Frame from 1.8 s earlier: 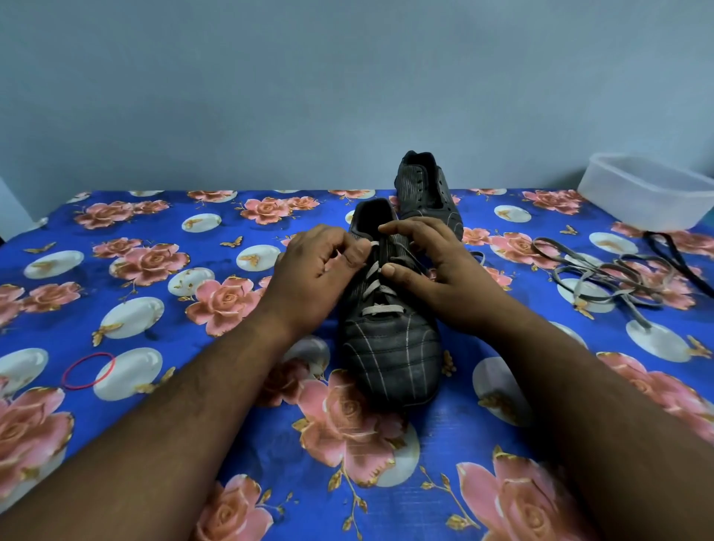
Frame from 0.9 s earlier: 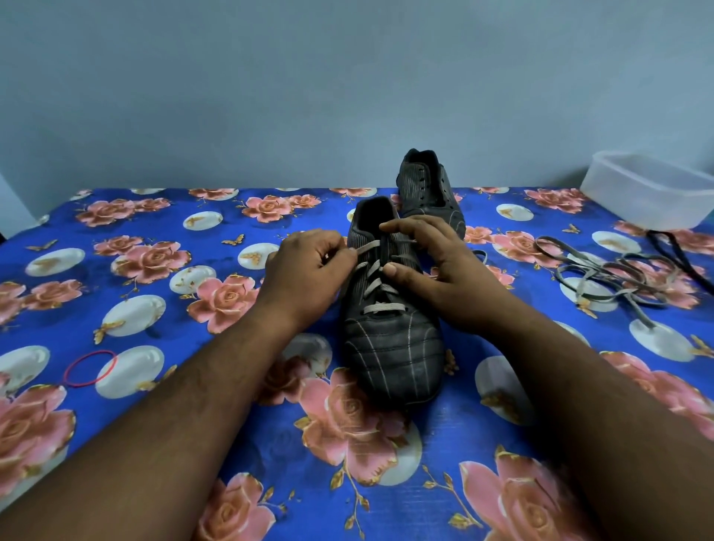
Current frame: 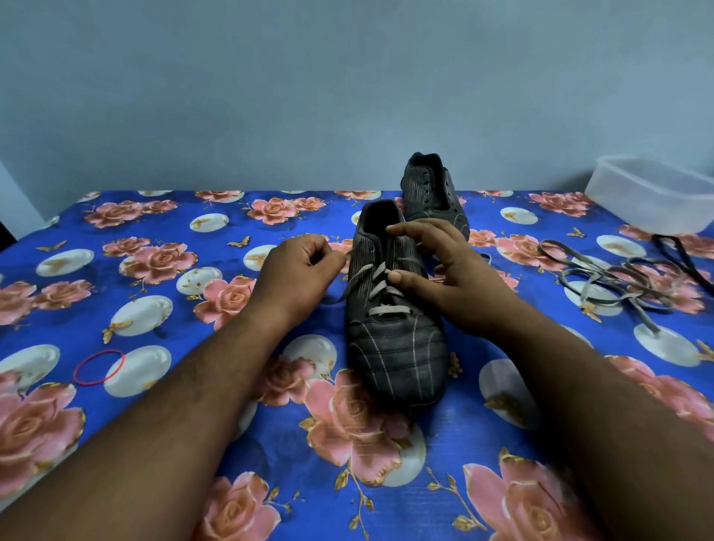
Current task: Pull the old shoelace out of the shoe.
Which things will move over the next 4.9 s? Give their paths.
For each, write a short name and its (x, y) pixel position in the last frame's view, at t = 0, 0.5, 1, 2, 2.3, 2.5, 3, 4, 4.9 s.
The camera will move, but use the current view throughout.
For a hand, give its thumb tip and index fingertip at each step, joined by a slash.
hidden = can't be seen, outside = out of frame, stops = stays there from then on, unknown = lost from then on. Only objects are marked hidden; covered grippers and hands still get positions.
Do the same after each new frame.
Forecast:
grey flat shoelace: (376, 283) (388, 280) (387, 277) (386, 284) (390, 281) (382, 282) (385, 279) stops
left hand: (341, 254)/(331, 268) (374, 270)/(345, 299) (345, 253)/(342, 241) (376, 274)/(380, 233) stops
right hand: (391, 277)/(390, 232) (439, 237)/(440, 259) (422, 248)/(428, 234) (391, 277)/(394, 275) (404, 277)/(404, 282) (388, 280)/(394, 276) (393, 278)/(393, 275) (399, 259)/(411, 272) (396, 256)/(400, 262)

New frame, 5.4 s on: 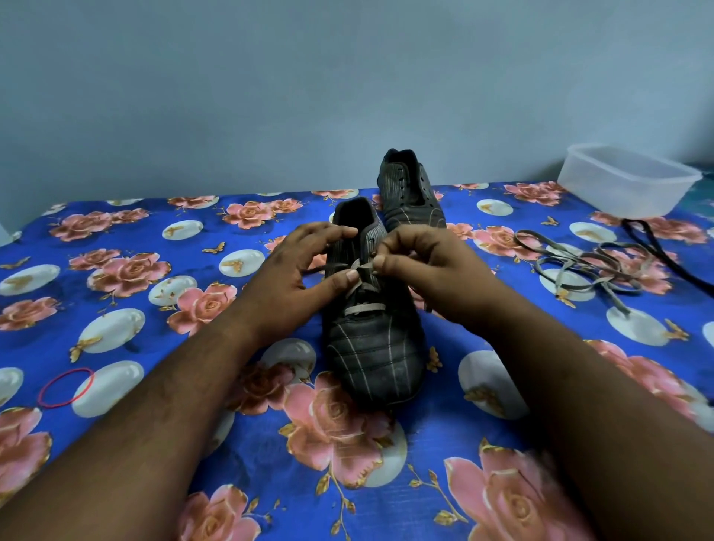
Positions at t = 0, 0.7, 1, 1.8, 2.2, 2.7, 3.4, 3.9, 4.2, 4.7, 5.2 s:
left hand: (352, 273)/(354, 232) (352, 273)/(354, 231) (352, 275)/(354, 233) (352, 273)/(354, 231) (352, 273)/(354, 233) (353, 274)/(355, 233) (357, 276)/(358, 234) (358, 268)/(346, 257) (361, 268)/(351, 276) (353, 262)/(337, 280) (333, 270)/(318, 284)
right hand: (374, 263)/(380, 269) (360, 262)/(370, 266) (383, 240)/(392, 248) (366, 257)/(375, 256) (397, 235)/(399, 239) (382, 247)/(389, 260) (413, 222)/(412, 234) (435, 239)/(425, 215) (386, 257)/(358, 227) stops

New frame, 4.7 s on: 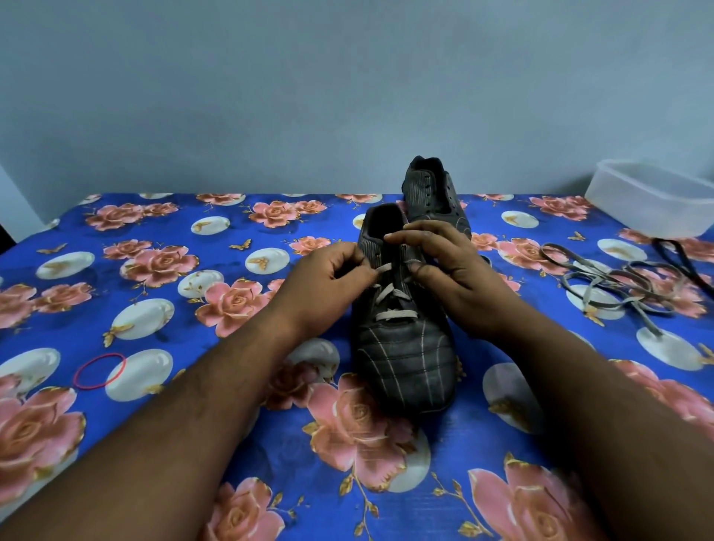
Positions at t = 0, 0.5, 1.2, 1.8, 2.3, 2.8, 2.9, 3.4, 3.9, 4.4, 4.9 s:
left hand: (382, 266)/(365, 283) (360, 273)/(345, 286) (359, 272)/(341, 286) (373, 268)/(355, 285) (387, 258)/(375, 279) (355, 256)/(348, 270) (367, 242)/(365, 263) (343, 265)/(329, 282) (377, 262)/(361, 276) (354, 250)/(349, 260) (376, 257)/(357, 280)
right hand: (413, 262)/(389, 235) (413, 263)/(389, 236) (413, 263)/(389, 236) (413, 263)/(388, 233) (415, 263)/(389, 233) (414, 262)/(390, 234) (414, 263)/(389, 234) (413, 264)/(388, 234) (412, 265)/(388, 235) (410, 271)/(398, 245) (395, 298)/(390, 229)

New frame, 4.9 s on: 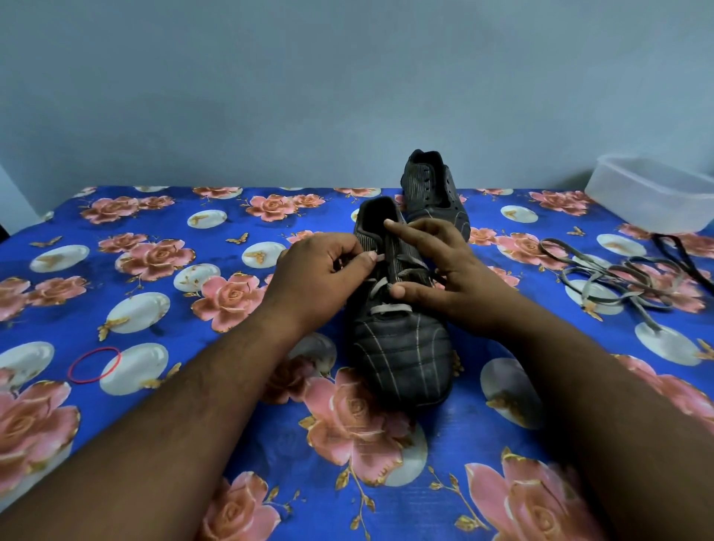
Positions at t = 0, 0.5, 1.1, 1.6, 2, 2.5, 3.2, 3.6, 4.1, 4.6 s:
black striped shoe: (397, 316) (398, 316) (398, 316) (396, 315) (389, 299) stops
grey flat shoelace: (382, 283) (384, 284) (384, 283) (379, 279) (379, 279) (384, 271) (377, 273) (386, 268) (387, 266) (397, 262)
left hand: (374, 250)/(355, 274) (363, 235)/(356, 260) (339, 262)/(318, 281) (368, 249)/(339, 297) (364, 245)/(352, 238) (396, 291)/(368, 223) (394, 291)/(366, 224) (396, 292)/(367, 224) (399, 289)/(367, 222) (406, 293)/(369, 223)
right hand: (393, 292)/(388, 223) (393, 295)/(391, 226) (397, 293)/(393, 226) (402, 292)/(407, 238) (394, 271)/(406, 238) (399, 280)/(399, 287) (395, 270)/(400, 275) (416, 251)/(418, 258) (409, 244)/(412, 265) (429, 228)/(434, 244)

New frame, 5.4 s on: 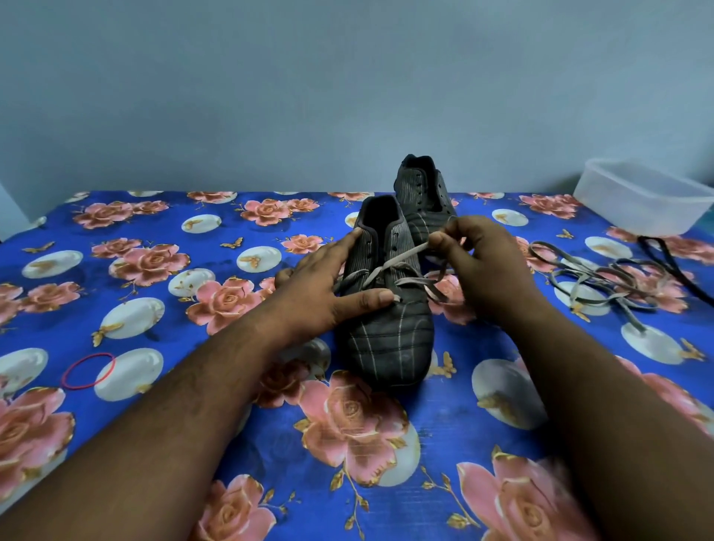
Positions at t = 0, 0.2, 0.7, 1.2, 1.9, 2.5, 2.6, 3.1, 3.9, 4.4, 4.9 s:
grey flat shoelace: (393, 263) (392, 263) (390, 267) (374, 274) (372, 277) (378, 279) (379, 278) (384, 271) (382, 267) (375, 273) (411, 279)
right hand: (431, 235)/(434, 248) (428, 239)/(430, 236) (410, 244)/(418, 252) (389, 263)/(393, 261) (383, 266)/(387, 263) (392, 265)/(399, 268) (399, 260)/(405, 264) (402, 253)/(408, 259) (412, 236)/(412, 240) (388, 263)/(394, 263) (439, 226)/(439, 236)

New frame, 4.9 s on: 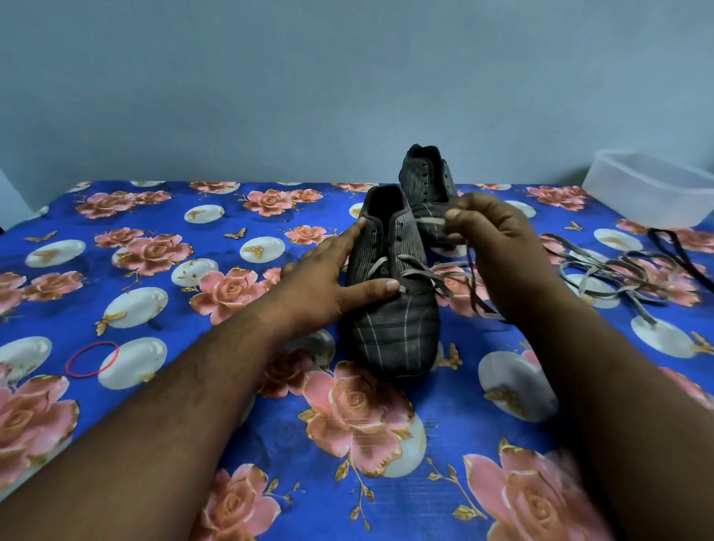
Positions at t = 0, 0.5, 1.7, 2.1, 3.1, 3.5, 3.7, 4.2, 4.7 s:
grey flat shoelace: (418, 269) (385, 278) (372, 275) (381, 286) (372, 278) (383, 285) (376, 283) (379, 284) (366, 274)
left hand: (397, 283)/(367, 218) (382, 261)/(376, 264) (341, 260)/(325, 270) (377, 249)/(362, 264) (344, 258)/(330, 270) (374, 248)/(370, 261) (363, 251)/(350, 263) (369, 239)/(364, 261) (335, 253)/(322, 266)
right hand: (447, 215)/(447, 225) (401, 257)/(384, 222) (389, 267)/(384, 220) stops

